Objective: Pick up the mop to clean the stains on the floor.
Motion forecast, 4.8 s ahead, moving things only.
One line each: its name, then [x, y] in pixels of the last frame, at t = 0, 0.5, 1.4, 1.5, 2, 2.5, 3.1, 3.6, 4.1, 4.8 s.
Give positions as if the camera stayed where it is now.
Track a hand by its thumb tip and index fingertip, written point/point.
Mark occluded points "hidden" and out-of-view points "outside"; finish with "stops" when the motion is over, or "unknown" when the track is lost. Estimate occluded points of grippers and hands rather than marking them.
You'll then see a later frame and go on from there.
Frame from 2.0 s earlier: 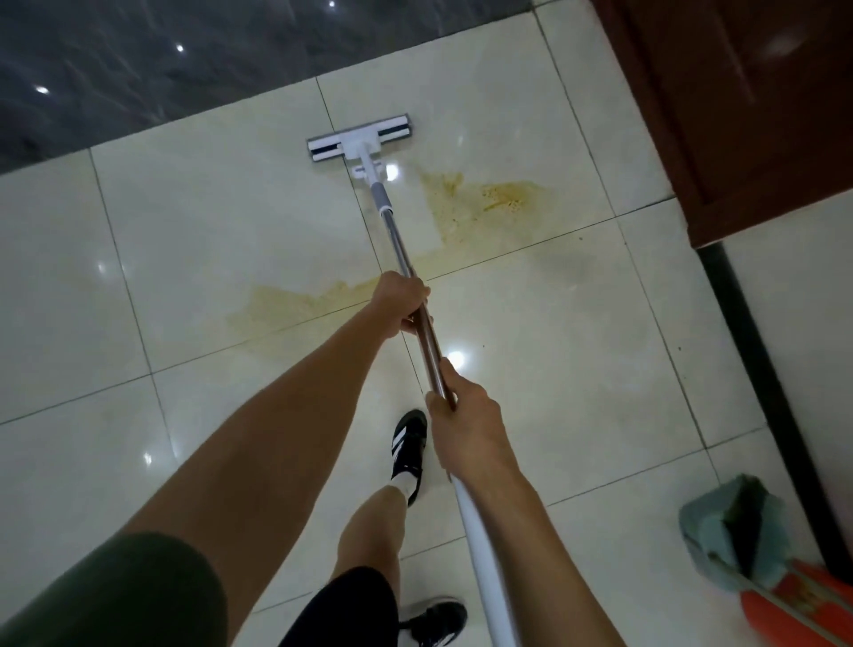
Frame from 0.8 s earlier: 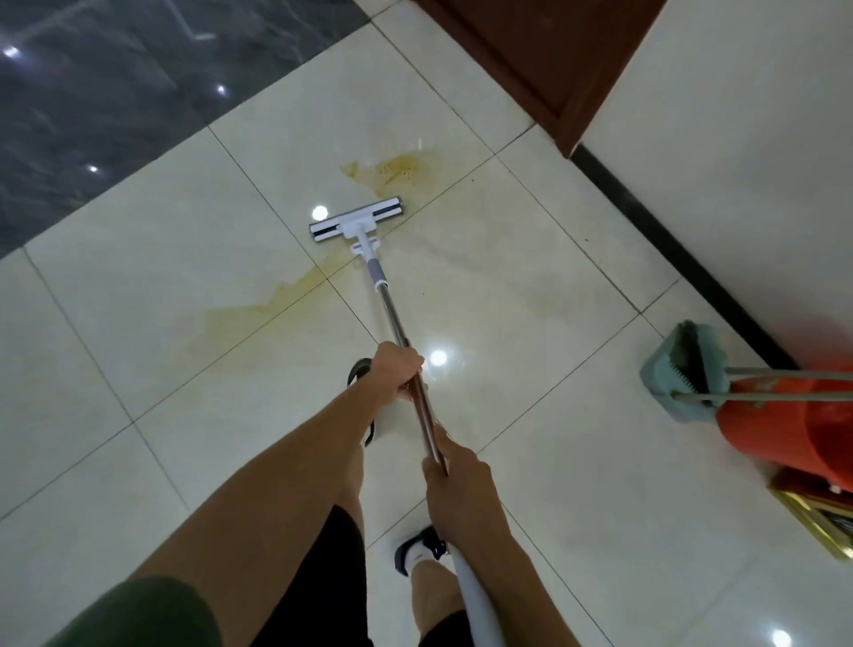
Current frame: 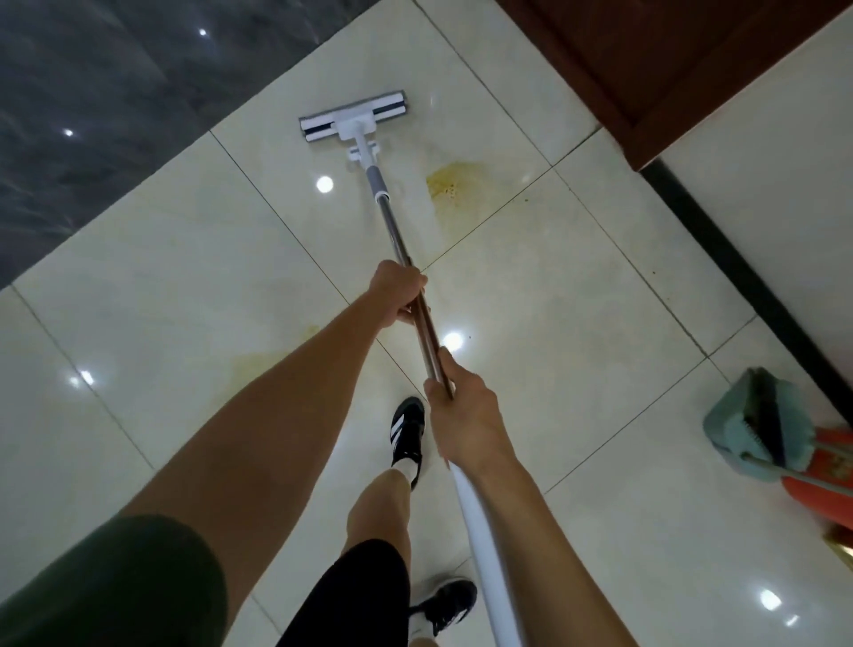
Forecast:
white sponge mop with metal handle: [424, 323] [458, 505] [495, 487] [492, 445] [475, 323] [496, 527] outside [554, 387] [572, 445] outside
left hand: [420, 284]/[415, 289] [458, 449]/[451, 451] [488, 427]/[488, 429] [489, 381]/[485, 385] [478, 273]/[473, 277] [503, 461]/[496, 465] [537, 567]/[534, 569] [561, 335]/[556, 338] [583, 393]/[575, 393] outside
right hand: [435, 374]/[443, 340] [474, 624]/[472, 570] [509, 585]/[515, 538] [503, 510]/[510, 472] [485, 366]/[490, 341] [509, 633]/[496, 602] outside [560, 437]/[570, 410] [578, 514]/[587, 482] outside

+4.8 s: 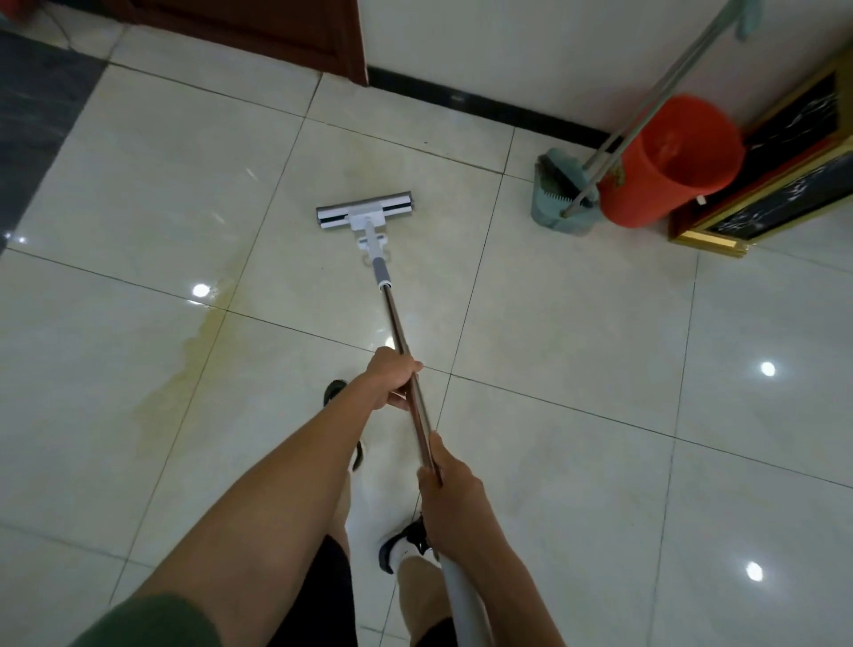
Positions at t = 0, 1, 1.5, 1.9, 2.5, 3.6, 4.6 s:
white sponge mop with metal handle: [417, 408] [359, 335] [199, 429] [9, 578] [109, 473] [110, 405] [443, 247]
left hand: [420, 369]/[413, 375] [347, 293]/[346, 299] [163, 400]/[167, 406] outside/[11, 565] [93, 467]/[112, 471] [84, 417]/[99, 422] [403, 262]/[410, 269]
right hand: [423, 465]/[424, 431] [370, 378]/[362, 346] [197, 468]/[176, 441] outside [102, 457]/[85, 454] [90, 395]/[78, 402] [483, 215]/[455, 228]

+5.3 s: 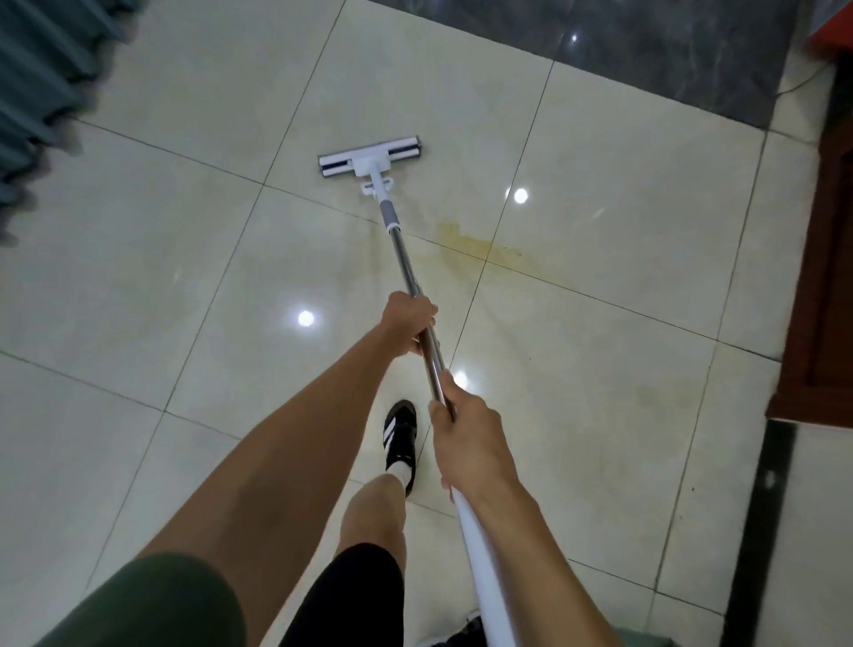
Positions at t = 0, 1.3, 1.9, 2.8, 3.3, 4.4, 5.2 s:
white sponge mop with metal handle: [433, 363] outside [512, 376] outside [397, 615] [492, 537] outside
left hand: [431, 307]/[427, 311] [506, 608]/[507, 617] [525, 335]/[518, 337] [389, 640]/[384, 631] [449, 547]/[444, 542] [526, 505]/[525, 502] [447, 606]/[448, 601]
right hand: [439, 391]/[438, 361] outside [512, 417]/[526, 390] outside outside [451, 592]/[478, 575] outside

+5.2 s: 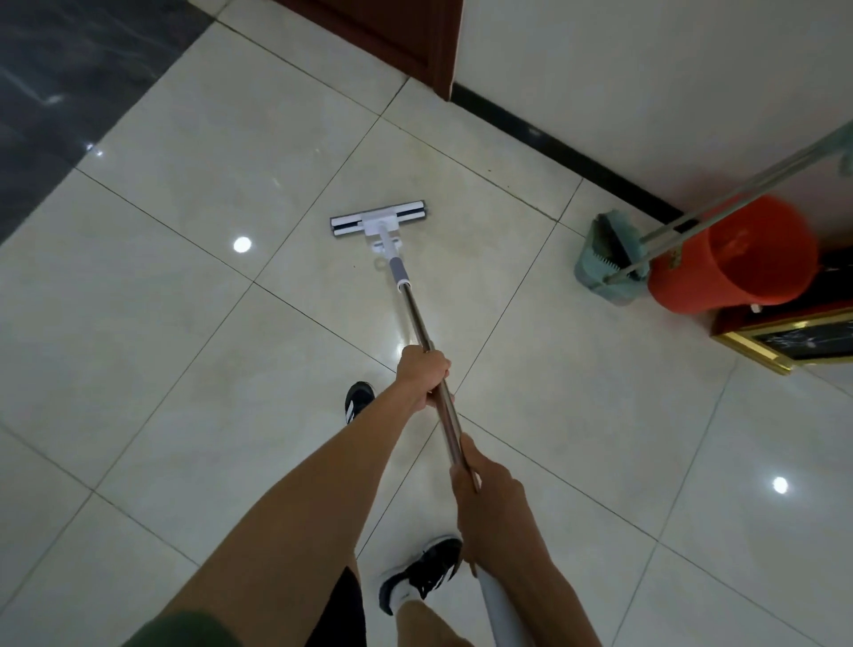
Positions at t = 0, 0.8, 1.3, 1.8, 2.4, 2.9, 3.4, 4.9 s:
white sponge mop with metal handle: [446, 412] [411, 171] [473, 123] [403, 138] [210, 292] [223, 283] [375, 180] [521, 95]
left hand: [443, 360]/[442, 359] [416, 153]/[411, 157] [454, 110]/[451, 117] [359, 146]/[359, 157] [177, 323]/[186, 332] [200, 316]/[202, 313] [338, 208]/[348, 211] [492, 137]/[467, 144]
right hand: [455, 456]/[450, 434] [414, 171]/[422, 162] [494, 113]/[489, 107] [436, 106]/[413, 108] [205, 249]/[195, 265] [221, 241]/[208, 251] [411, 118]/[387, 136] [606, 20]/[570, 32]

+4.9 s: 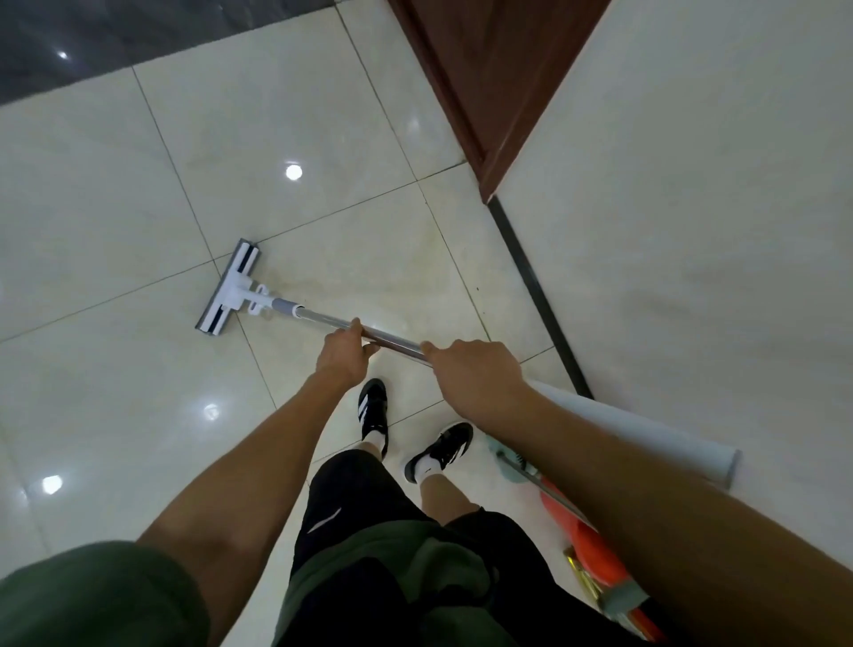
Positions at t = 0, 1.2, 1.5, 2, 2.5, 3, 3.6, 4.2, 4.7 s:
white sponge mop with metal handle: [393, 343] [629, 343] [701, 337] [725, 276] [734, 273] [773, 265] outside outside outside
left hand: [375, 342]/[359, 328] [570, 337]/[554, 325] [627, 333]/[614, 318] [669, 295]/[641, 279] [664, 294]/[642, 290] [700, 290]/[674, 287] [762, 277]/[734, 285] [760, 283]/[727, 289] [804, 241]/[789, 215]
right hand: [453, 361]/[433, 341] [747, 368]/[751, 367] outside outside [847, 254]/[835, 265] outside outside outside outside

